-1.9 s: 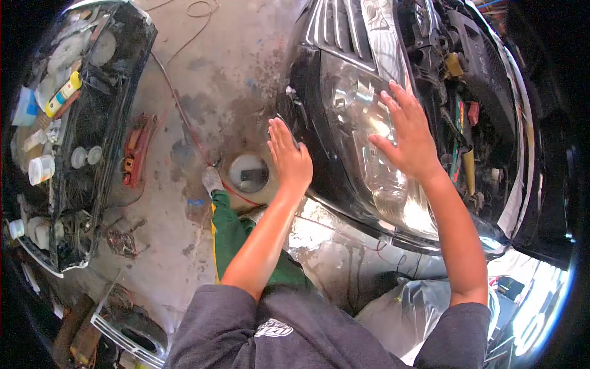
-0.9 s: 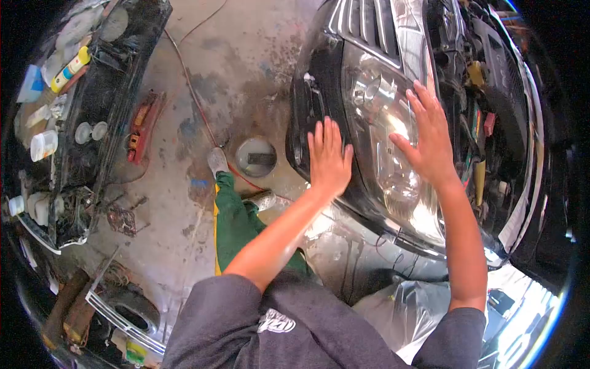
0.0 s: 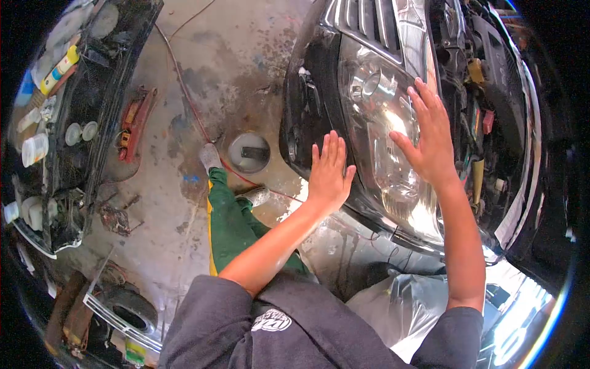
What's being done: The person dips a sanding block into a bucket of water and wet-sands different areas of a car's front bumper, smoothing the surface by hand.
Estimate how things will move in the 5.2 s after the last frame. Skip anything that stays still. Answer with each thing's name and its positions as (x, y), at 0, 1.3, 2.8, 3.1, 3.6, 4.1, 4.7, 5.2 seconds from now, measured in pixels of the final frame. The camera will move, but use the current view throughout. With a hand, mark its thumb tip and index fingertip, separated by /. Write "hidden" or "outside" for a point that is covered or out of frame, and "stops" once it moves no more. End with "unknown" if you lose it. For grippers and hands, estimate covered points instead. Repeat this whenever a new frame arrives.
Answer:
black sanding block: hidden (107, 102) (287, 114) hidden hidden hidden hidden hidden
left hand: (351, 165)/(340, 136) (96, 82)/(111, 73) (402, 115)/(408, 132) (382, 130)/(387, 150) (380, 141)/(383, 165) (375, 140)/(378, 166) (377, 143)/(380, 171) (378, 145)/(383, 172)
right hand: (396, 129)/(412, 88) (120, 117)/(116, 81) (286, 109)/(290, 121) (342, 74)/(332, 100) (336, 52)/(327, 77) (340, 78)/(329, 105) (343, 84)/(331, 111) (317, 74)/(301, 99)

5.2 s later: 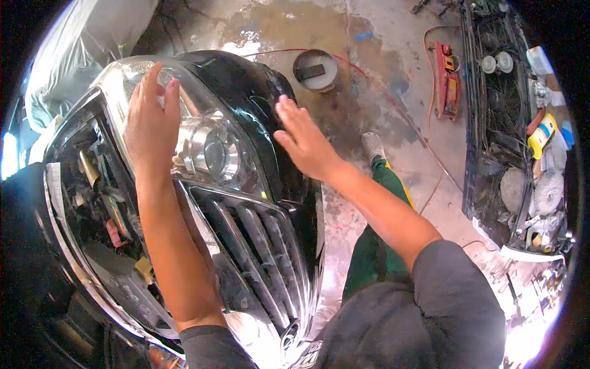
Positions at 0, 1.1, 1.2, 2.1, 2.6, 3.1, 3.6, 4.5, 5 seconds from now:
right hand: (276, 137)/(280, 103) (261, 135)/(268, 107) (270, 145)/(277, 117) (263, 159)/(276, 122) (265, 188)/(268, 151) (291, 226)/(291, 192) (281, 173)/(291, 140) (300, 132)/(299, 125) (313, 163)/(313, 153)

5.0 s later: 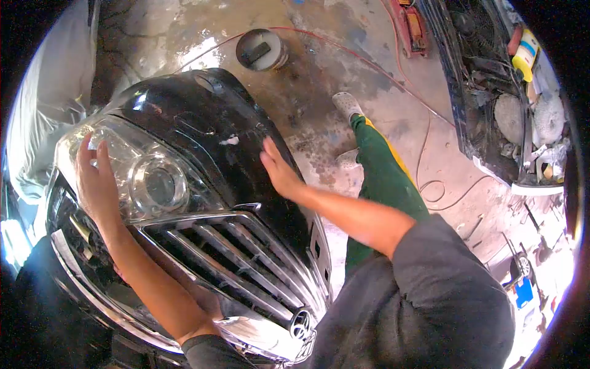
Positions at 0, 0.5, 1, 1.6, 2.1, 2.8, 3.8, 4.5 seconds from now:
right hand: (263, 154)/(266, 140) (286, 178)/(288, 168) (281, 182)/(286, 170) (235, 165)/(238, 133) (226, 126)/(232, 114) (226, 175)/(230, 144) (217, 183)/(211, 148) (221, 178)/(205, 153)

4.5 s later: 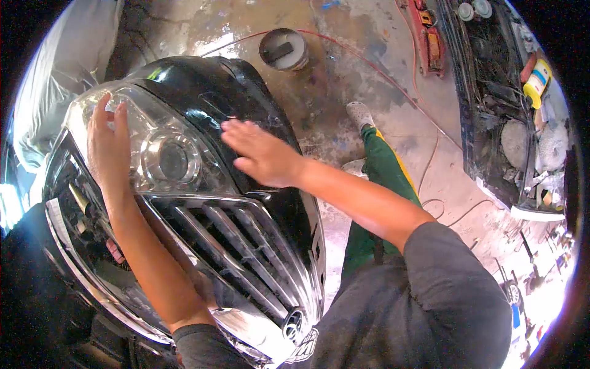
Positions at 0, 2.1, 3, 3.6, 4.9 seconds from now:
black sanding block: hidden hidden (255, 106) (219, 77) (238, 88)

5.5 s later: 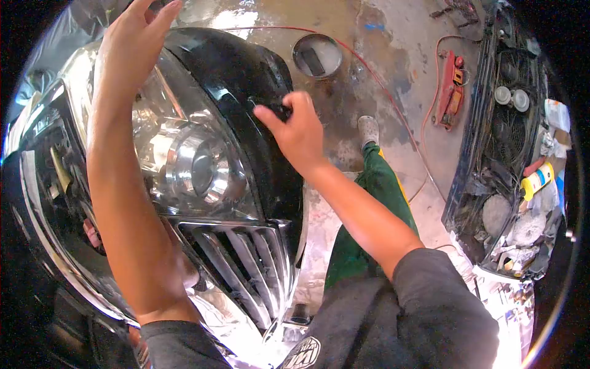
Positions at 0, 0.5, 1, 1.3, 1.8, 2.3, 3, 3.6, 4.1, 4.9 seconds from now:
black sanding block: (279, 112) (272, 110) (285, 124) (279, 119) (282, 125) (282, 124) hidden hidden hidden hidden
left hand: (173, 2)/outside (169, 3)/outside outside (177, 2)/outside (180, 2)/outside (174, 4)/outside (175, 11)/(160, 0) (174, 11)/(159, 1) (177, 9)/(163, 0) (184, 14)/(176, 2)
right hand: (262, 115)/(288, 109) (257, 112)/(283, 108) (261, 128)/(281, 116) (257, 122)/(275, 110) (260, 131)/(278, 116) (270, 134)/(282, 120) (289, 160)/(293, 140) (284, 124)/(286, 110) (271, 94)/(268, 74) (267, 80)/(270, 68)

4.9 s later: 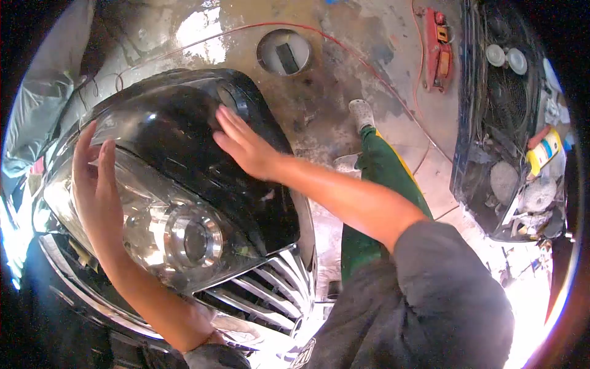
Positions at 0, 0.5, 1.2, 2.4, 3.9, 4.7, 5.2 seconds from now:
left hand: (108, 143)/(95, 125) (109, 146)/(95, 127) (107, 144)/(92, 127) (176, 229)/(176, 213) (216, 224)/(201, 202) stops
right hand: (220, 143)/(223, 116) (204, 119)/(211, 98) (277, 221)/(282, 192) (265, 219)/(261, 187) (295, 241)/(299, 213) (302, 257)/(304, 231) (298, 234)/(301, 209)

